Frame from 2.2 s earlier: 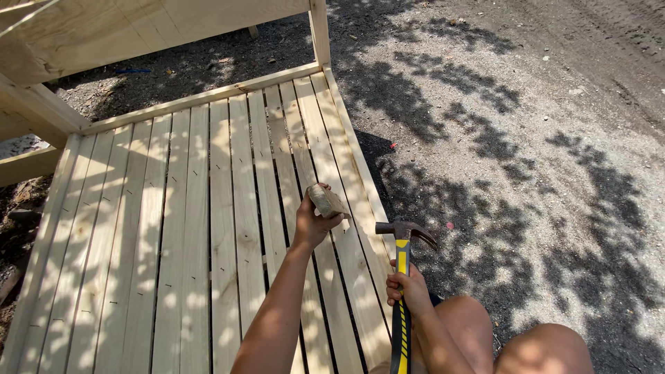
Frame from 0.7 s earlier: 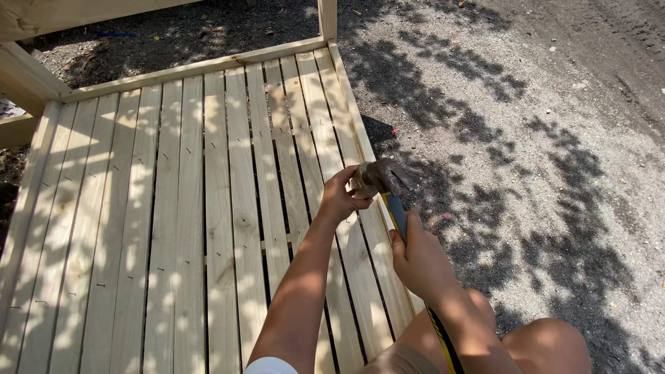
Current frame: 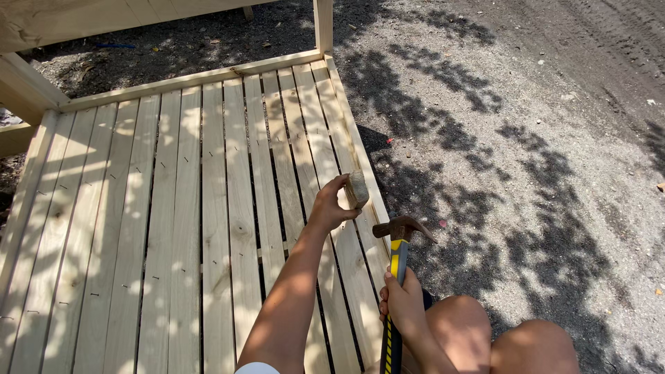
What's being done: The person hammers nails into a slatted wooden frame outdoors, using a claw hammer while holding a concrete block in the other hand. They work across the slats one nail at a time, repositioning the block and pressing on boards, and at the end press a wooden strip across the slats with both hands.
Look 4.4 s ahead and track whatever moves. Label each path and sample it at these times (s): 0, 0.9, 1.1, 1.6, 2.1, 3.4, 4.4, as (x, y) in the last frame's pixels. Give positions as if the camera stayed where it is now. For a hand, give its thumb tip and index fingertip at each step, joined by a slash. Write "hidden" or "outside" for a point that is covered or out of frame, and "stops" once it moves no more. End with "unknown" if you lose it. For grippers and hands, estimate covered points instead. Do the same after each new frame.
claw hammer with yellow and black handle: (396, 280) (359, 265) (364, 261) (367, 259) (358, 267) (357, 277) (379, 286)
wedge-shaped wooden block: (355, 192) (354, 191) (354, 191) (354, 191) (354, 191) (354, 191) (345, 205)
left hand: (358, 212)/(348, 175) (311, 272)/(297, 249) (311, 273)/(298, 250) (310, 273)/(297, 251) (310, 272)/(297, 251) (308, 269)/(295, 247) (361, 215)/(345, 188)
right hand: (387, 272)/(386, 273) (349, 259)/(360, 257) (355, 260)/(365, 257) (355, 263)/(365, 256) (348, 256)/(360, 251) (346, 272)/(348, 274) (366, 281)/(370, 272)

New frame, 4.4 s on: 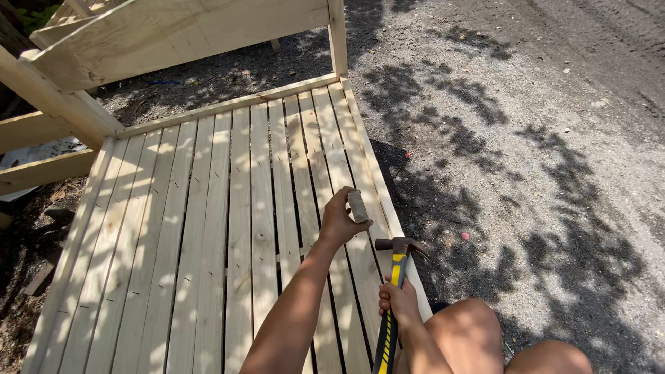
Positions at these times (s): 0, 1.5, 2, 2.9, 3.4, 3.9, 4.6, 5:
claw hammer with yellow and black handle: (395, 291) (399, 253) (383, 246) (380, 246) (381, 247) (381, 290) (362, 258) (360, 263)
wedge-shaped wooden block: (356, 208) (342, 200) (336, 199) stops
left hand: (373, 219)/(358, 193) (359, 215)/(342, 187) (355, 215)/(339, 188) (357, 214)/(343, 186) (355, 214)/(340, 187) (316, 239)/(294, 217) (329, 277)/(315, 256) (329, 274)/(315, 254)
right hand: (382, 286)/(387, 277) (387, 244)/(386, 247) (369, 239)/(376, 240) (365, 238)/(375, 235) (365, 238)/(377, 233) (367, 284)/(372, 291) (351, 259)/(359, 256) (349, 259)/(358, 256)

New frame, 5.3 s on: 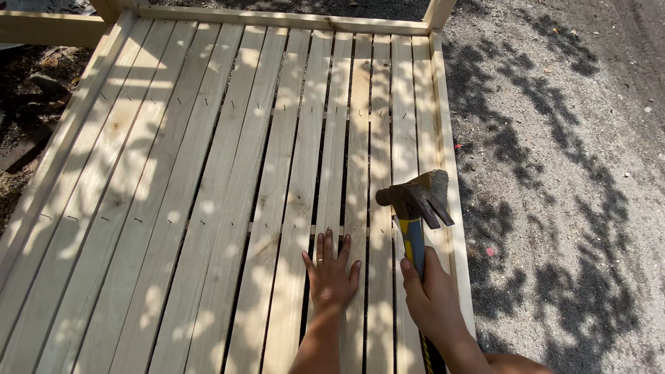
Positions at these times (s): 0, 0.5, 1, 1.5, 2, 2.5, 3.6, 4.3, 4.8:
claw hammer with yellow and black handle: (418, 262) (484, 274) (465, 261) (460, 264) (436, 283) (411, 255) (438, 258) (418, 253) (409, 254)
left hand: (357, 261)/(347, 234) (348, 259)/(336, 234) (391, 272)/(366, 246) (395, 279)/(376, 249) (400, 280)/(375, 248) (398, 283)/(371, 252) stops
right hand: (409, 265)/(413, 270) (463, 266)/(472, 262) (449, 253)/(459, 255) (446, 262)/(456, 262) (423, 283)/(429, 272) (401, 253)/(409, 249) (424, 264)/(429, 255) (407, 256)/(416, 256) (399, 255)/(409, 258)

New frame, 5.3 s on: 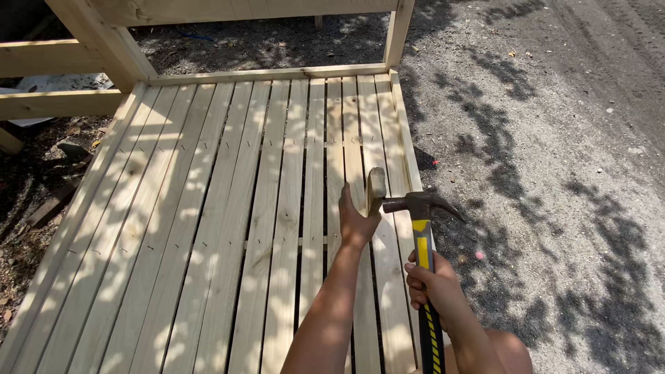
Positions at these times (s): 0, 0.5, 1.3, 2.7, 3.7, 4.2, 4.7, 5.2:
claw hammer with yellow and black handle: (425, 266) (433, 281) (398, 261) (416, 257) (379, 249) (369, 258) (363, 250) (373, 223)
wedge-shaped wooden block: (375, 190) (345, 190) (353, 207) (335, 195) stops
left hand: (375, 213)/(345, 186) (355, 200)/(346, 173) (365, 215)/(356, 193) (369, 297)/(345, 268) (372, 296)/(347, 266) (372, 302)/(346, 272) stops
right hand: (409, 264)/(412, 263) (414, 279)/(420, 271) (386, 252)/(397, 259) (403, 265)/(402, 257) (365, 252)/(372, 243) (357, 260)/(364, 257) (355, 252)/(364, 245) (365, 225)/(378, 228)

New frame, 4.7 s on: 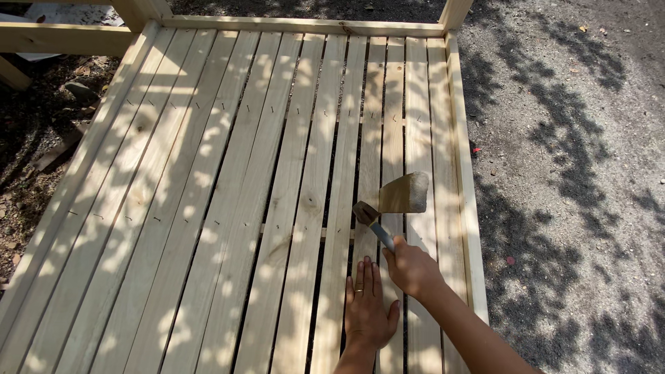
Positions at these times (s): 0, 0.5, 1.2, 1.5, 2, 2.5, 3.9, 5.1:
claw hammer with yellow and black handle: (395, 249) (413, 221) (413, 242) (438, 200) (400, 267) (400, 265) (397, 267) (414, 289)
left hand: (397, 301)/(371, 264) (396, 305)/(371, 269) (393, 303)/(371, 269) (394, 304)/(372, 270) (394, 305)/(373, 269) (393, 304)/(372, 270) (380, 298)/(364, 269) (353, 281)/(344, 248)
right hand: (386, 250)/(396, 243) (403, 223)/(417, 226) (403, 244)/(415, 244) (423, 192)/(431, 193) (394, 271)/(405, 261) (392, 264)/(402, 254) (390, 262)/(401, 265) (407, 276)/(407, 287)

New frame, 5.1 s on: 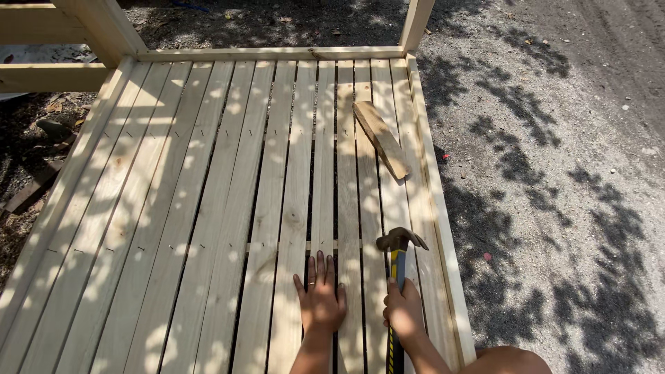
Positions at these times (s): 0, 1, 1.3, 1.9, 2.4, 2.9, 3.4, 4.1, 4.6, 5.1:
claw hammer with yellow and black handle: (397, 288) (418, 282) (413, 290) (401, 285) (405, 264) (405, 260) (405, 260) (410, 278) (411, 289) (415, 287)
wedge-shaped wooden block: (381, 139) (381, 139) (381, 139) (381, 139) (381, 139) (381, 139) (379, 180) (370, 246) (268, 250) (285, 232)
left hand: (340, 288)/(328, 257) (343, 289)/(330, 258) (343, 288)/(331, 258) (341, 291)/(329, 260) (336, 293)/(327, 263) (381, 190)/(372, 185) (369, 224)/(361, 220) (377, 269)/(350, 236) (284, 252)/(274, 231) (301, 231)/(283, 210)
right hand: (389, 276)/(391, 286) (407, 268)/(416, 274) (406, 274)/(406, 286) (395, 279)/(403, 285) (397, 257)/(405, 264) (397, 256)/(402, 264) (395, 258)/(402, 266) (404, 267)/(409, 277) (408, 264)/(414, 271) (410, 268)/(415, 276)

